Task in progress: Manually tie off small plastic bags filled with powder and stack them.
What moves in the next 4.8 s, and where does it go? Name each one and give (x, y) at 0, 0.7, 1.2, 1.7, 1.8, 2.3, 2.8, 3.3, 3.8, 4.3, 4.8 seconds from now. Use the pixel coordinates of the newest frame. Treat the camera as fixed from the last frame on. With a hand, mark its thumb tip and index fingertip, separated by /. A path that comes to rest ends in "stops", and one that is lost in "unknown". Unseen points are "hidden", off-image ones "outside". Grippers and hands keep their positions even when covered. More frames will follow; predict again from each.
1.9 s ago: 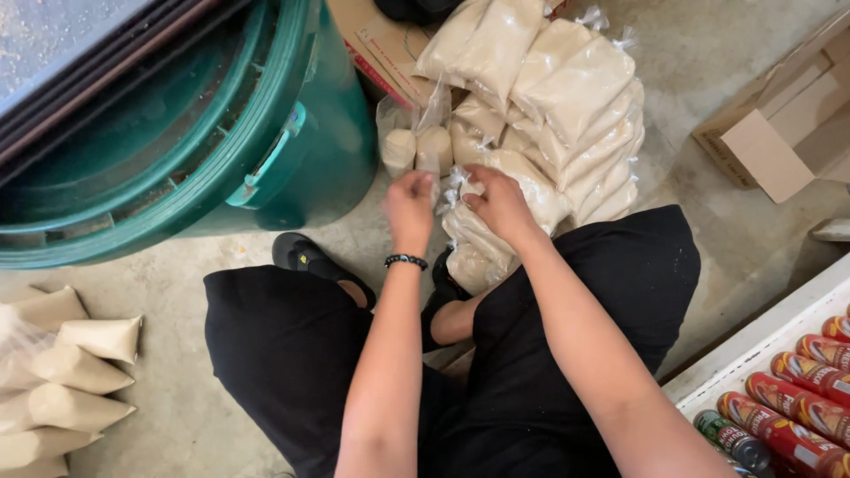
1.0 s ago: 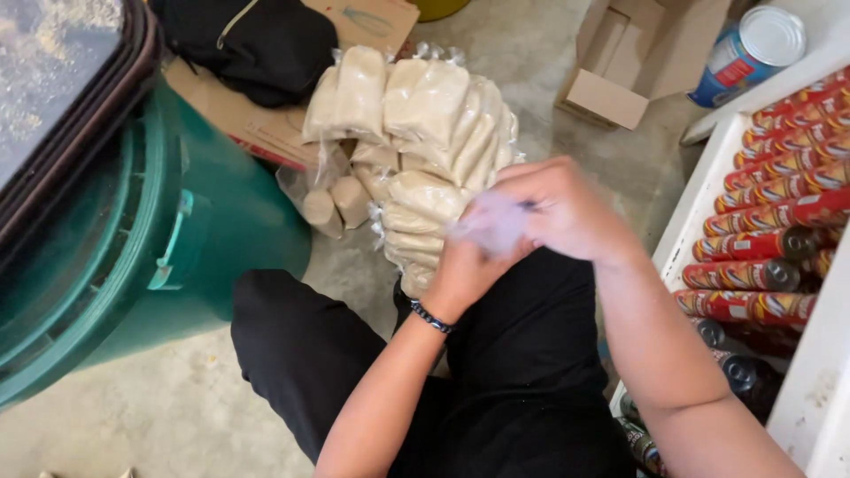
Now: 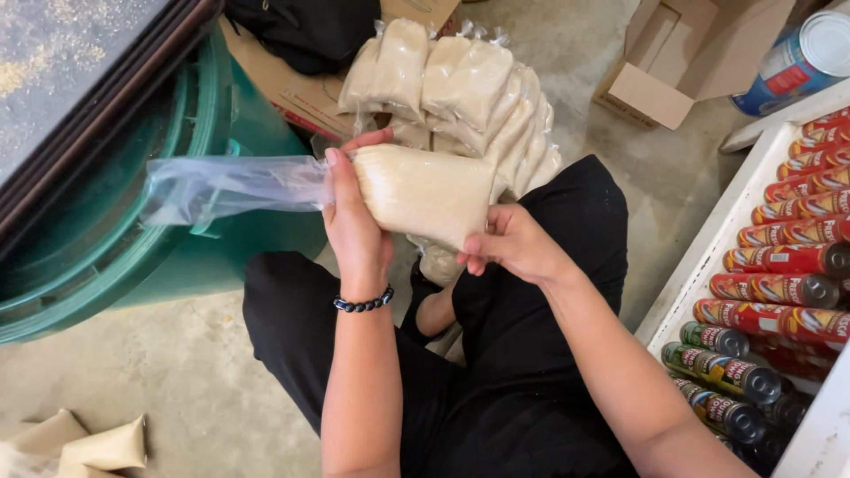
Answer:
small clear bag of beige powder: (422, 194) (425, 202) (461, 206) (511, 222) (518, 223) (456, 207) (466, 222) (524, 190) (510, 356) (571, 194) (560, 202)
left hand: (328, 151)/(379, 138) (325, 168)/(376, 154) (404, 167)/(440, 156) (534, 214)/(522, 184) (517, 203)/(523, 188) (468, 171)/(471, 183) (492, 218)/(489, 201) (527, 248)/(536, 235) (553, 344)/(561, 335) (564, 206)/(573, 199) (555, 212)/(556, 204)
right hand: (469, 237)/(462, 238) (521, 196)/(470, 170) (564, 154)/(563, 150) (487, 290)/(476, 266) (486, 295)/(471, 272) (451, 314)/(414, 294) (517, 208)/(527, 199) (534, 315)/(546, 350) (599, 311)/(582, 296) (582, 212)/(575, 211) (563, 216)/(579, 212)

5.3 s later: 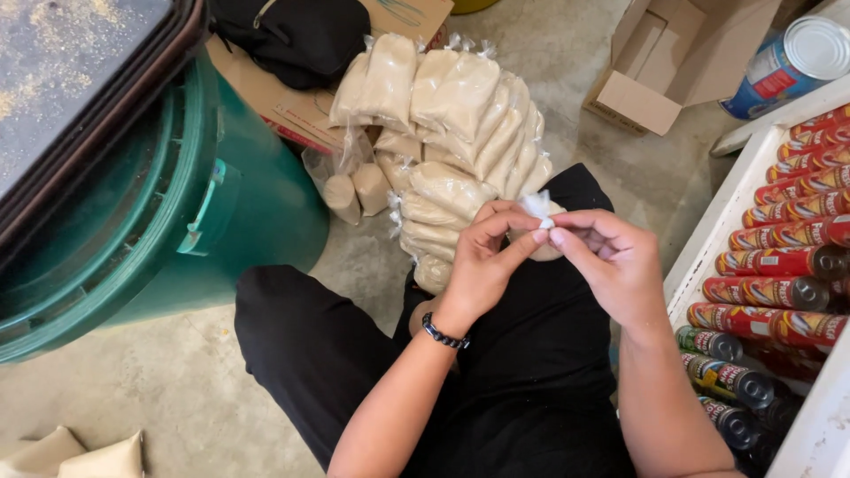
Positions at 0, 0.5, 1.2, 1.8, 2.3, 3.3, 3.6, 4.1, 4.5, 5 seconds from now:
small clear bag of beige powder: (542, 239) (542, 251) (501, 264) (452, 292) (401, 253) (417, 198) (412, 206) (418, 212) (399, 196) (427, 186)
left hand: (542, 238)/(540, 229) (558, 246)/(543, 230) (517, 243)/(525, 241) (474, 226)/(473, 230) (342, 189)/(349, 188) (419, 216)/(410, 221) (407, 204)/(406, 205) (415, 198)/(414, 201) (352, 195)/(367, 195) (383, 188)/(393, 185)
right hand: (562, 236)/(556, 221) (578, 226)/(586, 216) (537, 223)/(546, 214) (486, 216)/(491, 205) (433, 292)/(432, 244) (435, 202)/(428, 200) (428, 207)/(422, 206) (429, 199)/(434, 204) (430, 201)/(432, 191) (451, 198)/(489, 170)

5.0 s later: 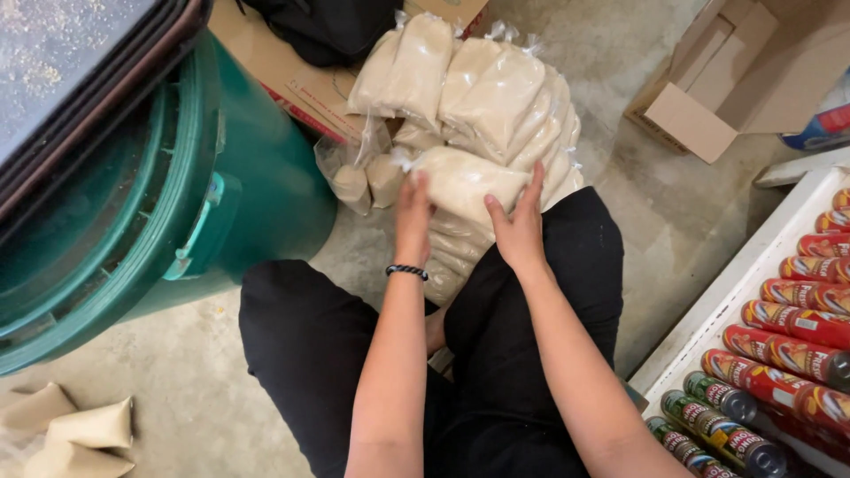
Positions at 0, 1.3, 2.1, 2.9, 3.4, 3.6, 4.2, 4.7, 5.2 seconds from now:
small clear bag of beige powder: (467, 185) (488, 183) stops
small clear bag of beige powder: (351, 187) (449, 289) hidden (476, 229) (474, 243) (479, 244) (421, 243) (514, 245) hidden
left hand: (413, 176)/(423, 170) (449, 260)/(456, 240) (611, 293)/(610, 243) (392, 217)/(440, 185) (390, 228)/(438, 203) (391, 226)/(440, 204) (367, 228)/(409, 203) (533, 259)/(521, 223) (554, 249)/(547, 246)
right hand: (490, 199)/(538, 170) (467, 243)/(471, 235) (554, 284)/(542, 266) (541, 202)/(494, 202) (530, 187)/(492, 189) (532, 192)/(508, 180) (536, 229)/(537, 214) (489, 306)/(477, 292) (652, 295)/(614, 305)

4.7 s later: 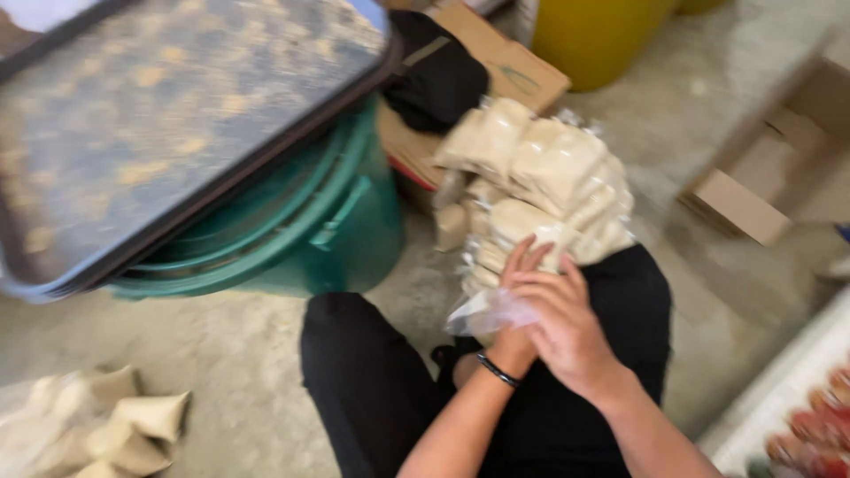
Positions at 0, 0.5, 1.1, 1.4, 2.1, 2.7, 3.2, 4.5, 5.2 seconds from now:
small clear bag of beige powder: (547, 266) hidden hidden hidden (534, 304) (569, 298) (696, 399) (617, 340) (615, 341)
left hand: (562, 283)/(554, 253) (580, 273)/(574, 274) (545, 285)/(545, 270) (554, 278)/(545, 281) (555, 292)/(550, 289) (583, 302)/(588, 288) outside (638, 328)/(639, 322) (621, 315)/(621, 312)
right hand: (524, 317)/(515, 302) (656, 302)/(626, 310) (581, 332)/(548, 281) (599, 313)/(606, 301) (661, 332)/(638, 329) (604, 352)/(607, 356) (568, 408)/(554, 417) (655, 329)/(644, 329) (631, 323)/(649, 321)

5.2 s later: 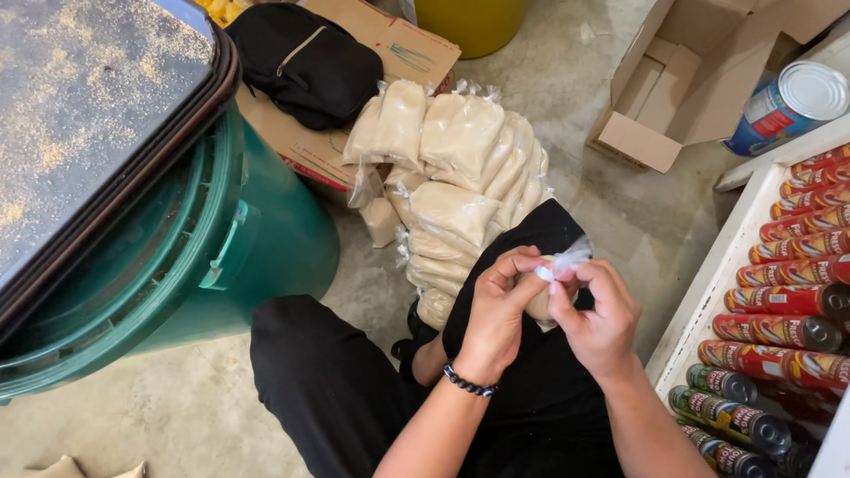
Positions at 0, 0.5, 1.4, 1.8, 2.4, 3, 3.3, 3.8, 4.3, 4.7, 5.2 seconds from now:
small clear bag of beige powder: (545, 300) (550, 300) (552, 299) (535, 298) (473, 260) (451, 246) (433, 243) (446, 194) (434, 188) (442, 188) (442, 188)
small clear bag of beige powder: (380, 220) (380, 220) (380, 220) (380, 220) (380, 220) (380, 220) (380, 220) (380, 220) (374, 218) (360, 213) (460, 269)
left hand: (545, 274)/(545, 270) (555, 286)/(551, 277) (563, 282)/(562, 275) (539, 276)/(540, 269) (391, 243)/(416, 223) (414, 238)/(424, 230) (387, 233)/(405, 224) (446, 202)/(418, 187) (365, 209)/(351, 205) (347, 204)/(345, 203) (465, 257)/(469, 225)
right hand: (554, 279)/(568, 273) (576, 282)/(569, 266) (578, 268)/(583, 253) (544, 265)/(550, 252) (500, 259)/(501, 244) (470, 259)/(480, 234) (449, 247)/(458, 229) (470, 196)/(503, 174) (441, 222)/(450, 188) (438, 219)/(440, 194) (479, 243)/(472, 229)

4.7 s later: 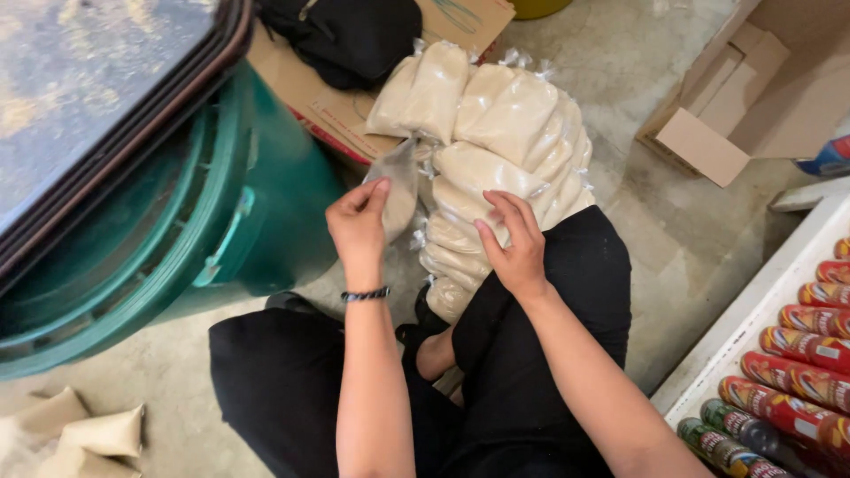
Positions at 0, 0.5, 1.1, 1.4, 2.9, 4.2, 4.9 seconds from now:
small clear bag of beige powder: (396, 202) (522, 317) (581, 300) (558, 322) (562, 318) hidden (472, 305)
left hand: (380, 185)/(378, 182) (535, 316)/(545, 274) (508, 316)/(514, 252) (568, 359)/(544, 232) (528, 269)/(544, 253) (475, 253)/(482, 249) (497, 294)/(494, 272)
right hand: (482, 218)/(490, 191) (536, 269)/(530, 251) (654, 252)/(674, 240) (580, 299)/(580, 283) (636, 423)/(643, 421) (461, 373)/(423, 366) (571, 288)/(569, 291)

